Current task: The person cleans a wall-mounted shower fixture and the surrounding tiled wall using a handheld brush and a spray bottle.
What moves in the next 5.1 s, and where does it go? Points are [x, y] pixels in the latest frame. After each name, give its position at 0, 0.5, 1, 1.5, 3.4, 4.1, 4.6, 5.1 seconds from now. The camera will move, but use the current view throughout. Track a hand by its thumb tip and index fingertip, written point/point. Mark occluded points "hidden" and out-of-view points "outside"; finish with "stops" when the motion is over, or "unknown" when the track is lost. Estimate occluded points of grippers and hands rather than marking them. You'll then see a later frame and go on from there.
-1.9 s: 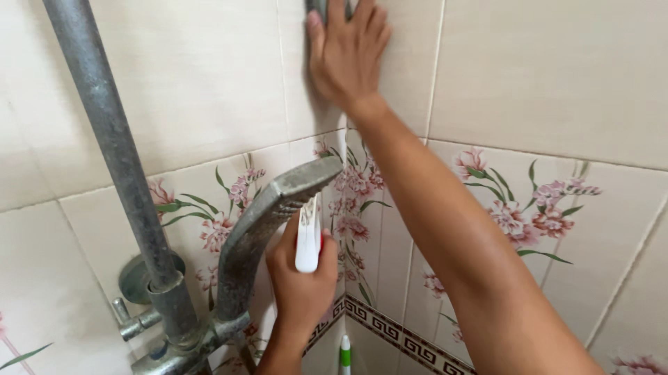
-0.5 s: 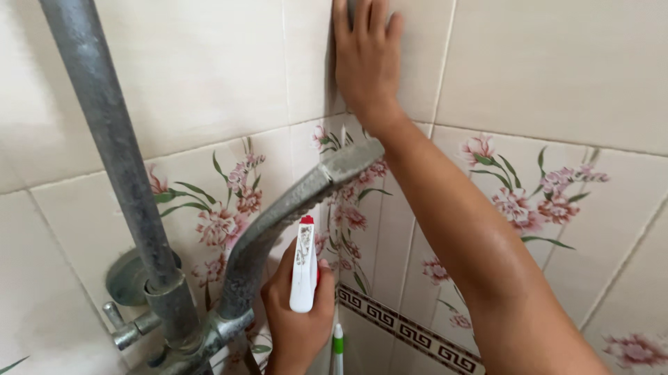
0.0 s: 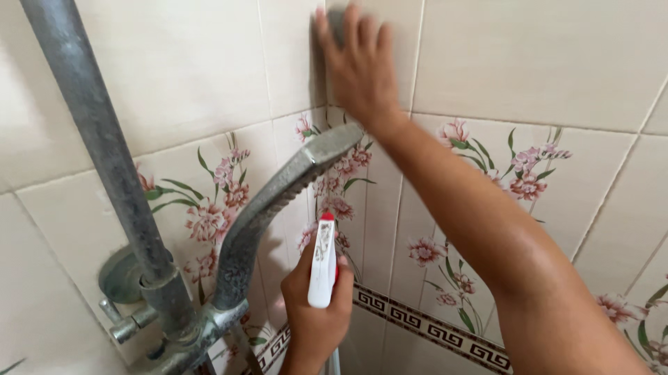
pink spray bottle with white and red trigger head: [323, 275] [316, 279] [324, 276] [310, 267] [321, 261] [307, 317] [296, 371] outside
round gray scrub brush: [338, 27] [326, 79] [323, 93] hidden [347, 62] [327, 82] [340, 239] [382, 228]
left hand: [342, 262]/[331, 229] [337, 264]/[331, 239] [343, 260]/[335, 235] [329, 251]/[320, 224] [344, 245]/[336, 221] [331, 300]/[323, 271] [319, 356]/[313, 322] [330, 373]/[326, 341]
right hand: [341, 53]/[328, 8] [322, 97]/[319, 56] [300, 111]/[325, 70] unknown

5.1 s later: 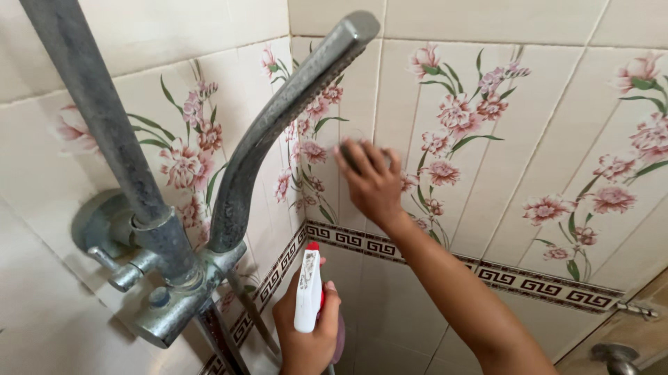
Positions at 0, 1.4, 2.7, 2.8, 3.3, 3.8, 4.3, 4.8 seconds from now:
pink spray bottle with white and red trigger head: [308, 300] [325, 243] [323, 223] [328, 204] [325, 149] [290, 136] [296, 136] [279, 127]
round gray scrub brush: [356, 158] [280, 176] [258, 148] [257, 161] outside [243, 82] [227, 67] [208, 49]
left hand: [329, 287]/[321, 261] [330, 216]/[308, 196] [327, 198]/[297, 175] [334, 179]/[305, 150] [339, 133]/[315, 100] [307, 117]/[286, 89] [309, 120]/[282, 83] [296, 107]/[274, 80]
right hand: [354, 169]/[336, 152] [265, 188]/[276, 157] [241, 164]/[245, 131] [234, 166]/[238, 141] outside [216, 107]/[215, 59] unknown

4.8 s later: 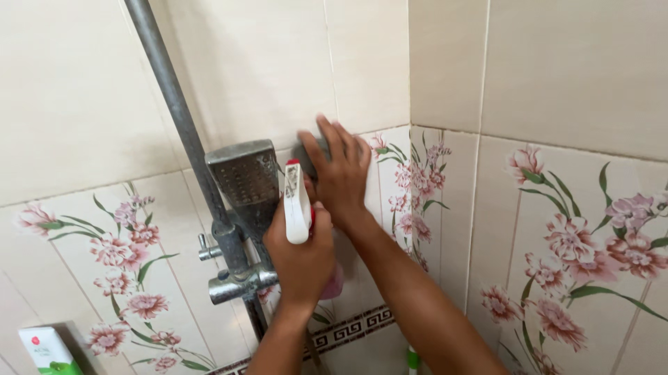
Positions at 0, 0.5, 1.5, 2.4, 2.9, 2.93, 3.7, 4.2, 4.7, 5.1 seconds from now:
pink spray bottle with white and red trigger head: [297, 216] [295, 210] [288, 261] [175, 293] [113, 277] [110, 275] [38, 275] outside outside outside
round gray scrub brush: [310, 155] [309, 105] [306, 131] [250, 105] [227, 143] [225, 142] [295, 118] [133, 298] [81, 129] [25, 101]
left hand: [318, 205]/[309, 185] [320, 203]/[313, 187] [323, 249]/[320, 241] [214, 278]/[220, 281] [147, 267]/[157, 242] [142, 266]/[154, 241] [68, 265]/[83, 237] [4, 304]/[17, 276] outside outside
right hand: [293, 161]/[302, 129] [287, 120]/[296, 82] [297, 155]/[291, 108] [242, 134]/[243, 78] [217, 162]/[193, 125] [217, 161]/[193, 125] [282, 128]/[302, 94] [123, 314]/[153, 274] [79, 148]/[79, 98] [33, 117]/[16, 76]

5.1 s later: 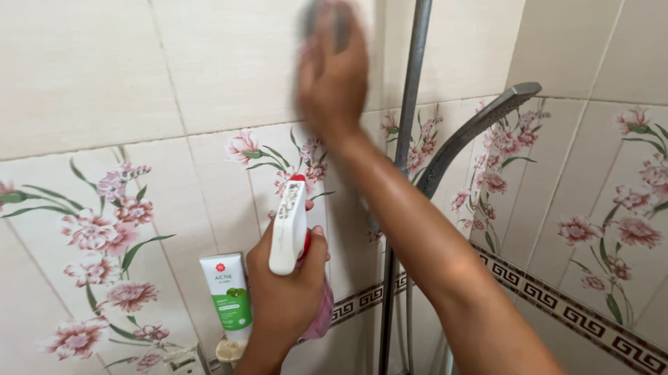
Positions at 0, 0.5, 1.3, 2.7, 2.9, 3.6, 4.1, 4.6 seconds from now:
pink spray bottle with white and red trigger head: [288, 240] [273, 251] [263, 337] [317, 363] [353, 336] [345, 318] [333, 332] [319, 337]
round gray scrub brush: [327, 23] [373, 22] [301, 113] [366, 313] [396, 302] [403, 220] [397, 241] [364, 262]
left hand: [318, 234]/[311, 207] [304, 242]/[299, 227] [293, 314]/[282, 290] [340, 346]/[325, 319] [369, 319]/[355, 290] [362, 310]/[362, 289] [350, 327]/[351, 299] [333, 334]/[337, 306]
right hand: [320, 40]/outside [348, 34]/[370, 2] [308, 141]/[280, 113] [358, 333]/[366, 304] [384, 318]/[402, 290] [390, 241]/[403, 213] [382, 254]/[393, 229] [354, 267]/[351, 248]

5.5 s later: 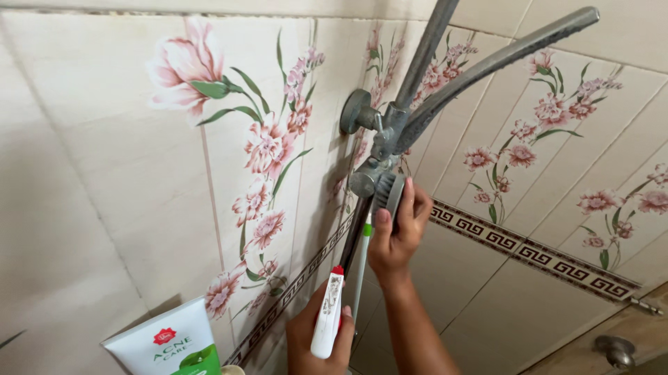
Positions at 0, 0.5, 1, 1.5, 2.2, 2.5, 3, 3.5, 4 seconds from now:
pink spray bottle with white and red trigger head: [328, 321] [344, 313] [358, 289] [379, 262] [365, 252] [356, 264] [351, 274] [352, 297] [349, 318]
round gray scrub brush: [389, 198] [390, 210] [385, 230] [382, 234] [377, 200] [384, 232] [382, 232] [381, 219] [371, 253]
left hand: [345, 314]/[339, 280] [360, 303]/[354, 272] [373, 276]/[361, 249] [389, 252]/[378, 228] [381, 246]/[373, 228] [372, 252]/[362, 233] [367, 264]/[357, 243] [369, 288]/[359, 265] [366, 309]/[358, 284]
right hand: [379, 207]/[403, 179] [400, 214]/[404, 187] [375, 240]/[395, 218] [391, 235]/[384, 212] [387, 182]/[363, 186] [388, 240]/[388, 213] [362, 243]/[377, 226] [361, 234]/[373, 222] [352, 263]/[364, 252]

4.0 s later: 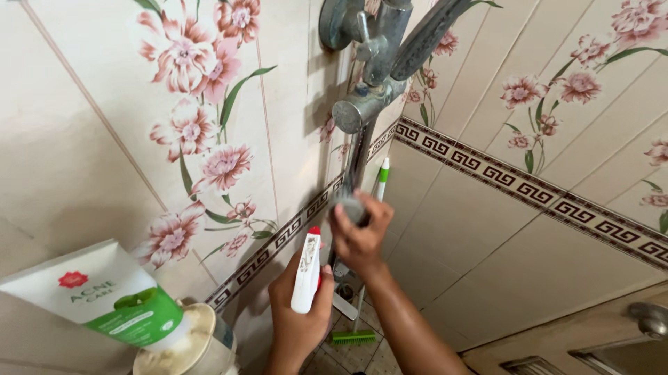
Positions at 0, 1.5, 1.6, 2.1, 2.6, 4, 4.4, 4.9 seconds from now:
pink spray bottle with white and red trigger head: [307, 278] [305, 267] [309, 257] [320, 270] [319, 273] [315, 254] [302, 244] [337, 243]
round gray scrub brush: [350, 208] [361, 175] [377, 153] [383, 135] [363, 67] [364, 158] [355, 212] [370, 158]
left hand: [326, 270]/[321, 243] [342, 241]/[328, 202] [339, 246]/[326, 202] [346, 262]/[338, 223] [345, 266]/[338, 231] [338, 246]/[330, 219] [324, 233]/[311, 210] [352, 232]/[341, 212]
right hand: [330, 218]/[338, 207] [339, 188]/[359, 162] [349, 165]/[383, 133] [369, 152]/[401, 113] [334, 88]/[362, 26] [357, 172]/[387, 135] [361, 209]/[361, 184] [368, 180]/[380, 144]

